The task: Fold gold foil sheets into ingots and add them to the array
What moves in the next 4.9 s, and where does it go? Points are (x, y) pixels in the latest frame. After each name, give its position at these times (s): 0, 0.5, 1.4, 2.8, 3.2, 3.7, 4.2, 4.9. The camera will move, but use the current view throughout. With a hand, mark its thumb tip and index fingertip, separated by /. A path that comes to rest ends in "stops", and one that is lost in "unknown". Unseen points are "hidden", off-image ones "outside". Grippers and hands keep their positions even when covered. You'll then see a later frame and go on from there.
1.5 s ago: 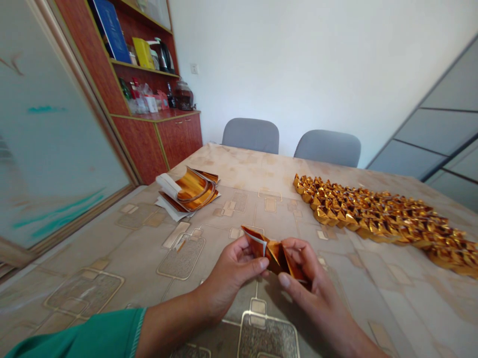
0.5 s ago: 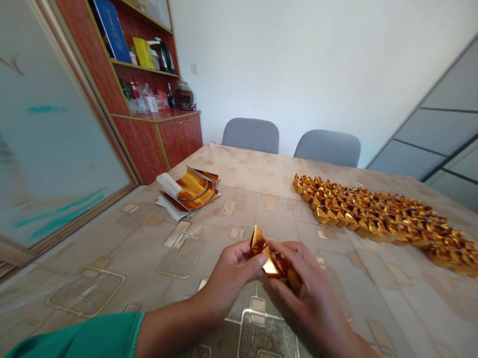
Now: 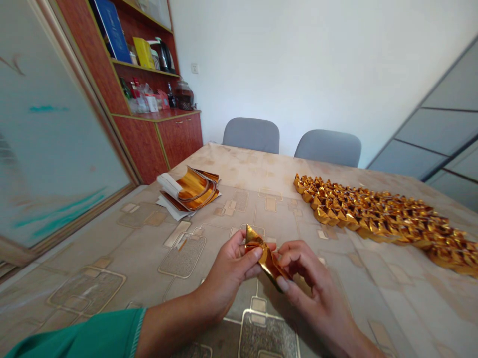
folded gold foil piece: (265, 257) (272, 266) (294, 259) (265, 252) (265, 250) (264, 251) (266, 251) (273, 255)
left hand: (269, 249)/(262, 239) (270, 251)/(263, 248) (296, 303)/(293, 269) (266, 253)/(255, 247) (266, 251)/(255, 245) (268, 257)/(259, 241) (270, 254)/(263, 250) (280, 267)/(273, 262)
right hand: (282, 278)/(281, 278) (278, 267)/(283, 272) (305, 246)/(310, 255) (279, 281)/(273, 285) (277, 277)/(273, 278) (277, 281)/(272, 281) (279, 273)/(281, 284) (278, 270)/(284, 287)

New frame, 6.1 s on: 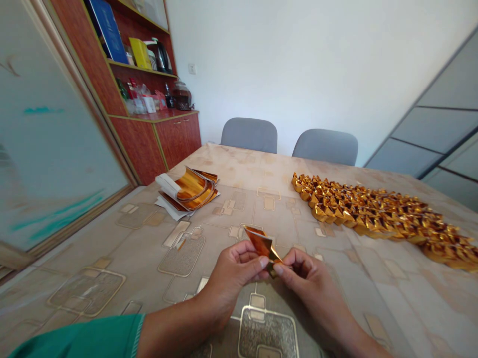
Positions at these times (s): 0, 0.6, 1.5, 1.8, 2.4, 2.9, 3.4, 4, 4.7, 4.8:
folded gold foil piece: (265, 250) (264, 249) (268, 250) (268, 254) (273, 252) (274, 252) (270, 259) (270, 259) (274, 271) (274, 271)
left hand: (276, 260)/(269, 255) (271, 256)/(263, 247) (273, 255)/(270, 250) (276, 261)/(267, 250) (276, 257)/(267, 257) (274, 268)/(285, 267) (270, 249)/(265, 253) (271, 246)/(263, 248) (275, 258)/(265, 263) (275, 256)/(265, 261)
right hand: (274, 263)/(285, 276) (276, 266)/(280, 273) (274, 261)/(284, 276) (273, 270)/(281, 283) (280, 267)/(283, 258) (282, 264)/(281, 254) (279, 261)/(270, 260) (284, 258)/(277, 260) (282, 290)/(272, 281) (280, 294)/(275, 286)

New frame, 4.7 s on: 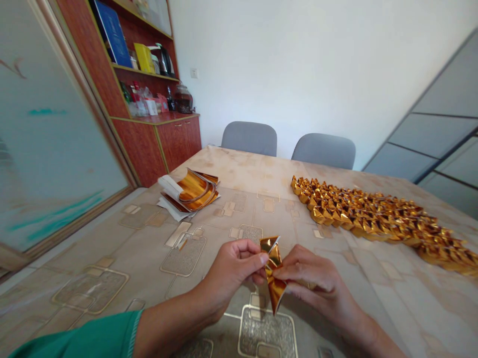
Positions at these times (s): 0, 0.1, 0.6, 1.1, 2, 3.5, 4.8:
folded gold foil piece: (273, 271) (274, 270) (274, 255) (276, 257) (278, 258) (273, 254) (274, 263)
left hand: (274, 258)/(265, 263) (274, 256)/(265, 261) (277, 260)/(266, 264) (279, 262)/(267, 264) (284, 270)/(270, 275) (270, 252)/(262, 251) (274, 254)/(269, 255)
right hand: (281, 288)/(272, 280) (279, 292)/(274, 285) (279, 269)/(286, 280) (286, 267)/(292, 281) (285, 263)/(294, 281) (282, 265)/(286, 272) (276, 266)/(283, 279)

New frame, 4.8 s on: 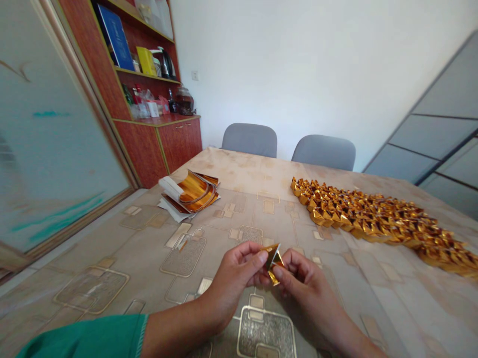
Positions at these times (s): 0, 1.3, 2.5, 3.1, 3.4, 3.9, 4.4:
folded gold foil piece: (273, 264) (271, 260) (280, 262) (275, 260) (274, 257) (282, 275) (276, 258)
left hand: (273, 255)/(268, 256) (273, 259)/(261, 254) (271, 265)/(278, 265) (274, 262)/(264, 263) (275, 259)/(264, 261) (283, 276)/(269, 278) (277, 263)/(268, 263)
right hand: (275, 267)/(282, 280) (276, 276)/(281, 286) (284, 261)/(287, 279) (277, 264)/(278, 277) (276, 264)/(279, 278) (280, 264)/(282, 273) (284, 261)/(277, 267)

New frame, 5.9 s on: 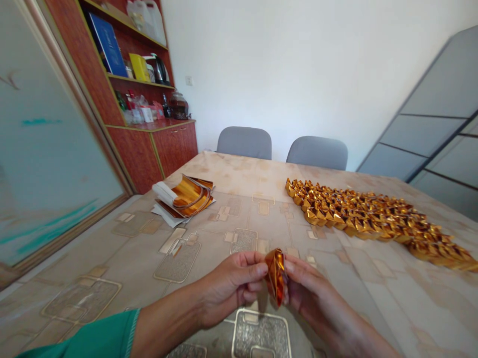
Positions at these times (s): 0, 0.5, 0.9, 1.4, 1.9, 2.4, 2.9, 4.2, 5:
folded gold foil piece: (276, 276) (273, 276) (274, 275) (274, 277) (276, 272) (270, 271) (272, 266) (276, 300) (268, 292)
left hand: (273, 268)/(276, 272) (274, 271)/(279, 272) (273, 276)/(274, 264) (268, 271)/(269, 265) (269, 292)/(268, 271) (264, 279)/(266, 264) (272, 293)/(271, 269) (272, 294)/(272, 285) (276, 275)/(267, 271)
right hand: (283, 265)/(272, 269) (282, 272)/(277, 268) (280, 267)/(278, 268) (277, 269)/(283, 266) (275, 279)/(284, 271) (276, 270)/(278, 265) (282, 265)/(278, 272) (280, 281)/(281, 301) (274, 275)/(278, 294)

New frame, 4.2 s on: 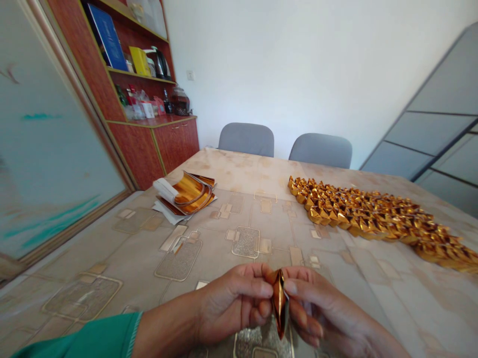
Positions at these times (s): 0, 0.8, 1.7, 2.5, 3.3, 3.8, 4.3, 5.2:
folded gold foil piece: (279, 301) (271, 292) (270, 292) (270, 274) (269, 282) (267, 284) (265, 282) (277, 269)
left hand: (276, 295)/(275, 285) (280, 275)/(270, 271) (273, 302)/(273, 273) (271, 268)/(267, 260) (273, 272)/(272, 258) (275, 269)/(274, 265) (274, 267)/(276, 266) (268, 263)/(271, 255)
right hand: (284, 282)/(285, 302) (277, 275)/(281, 295) (276, 276)/(279, 291) (281, 286)/(269, 280) (282, 275)/(275, 284) (278, 277)/(282, 290) (276, 275)/(279, 289) (288, 265)/(286, 277)

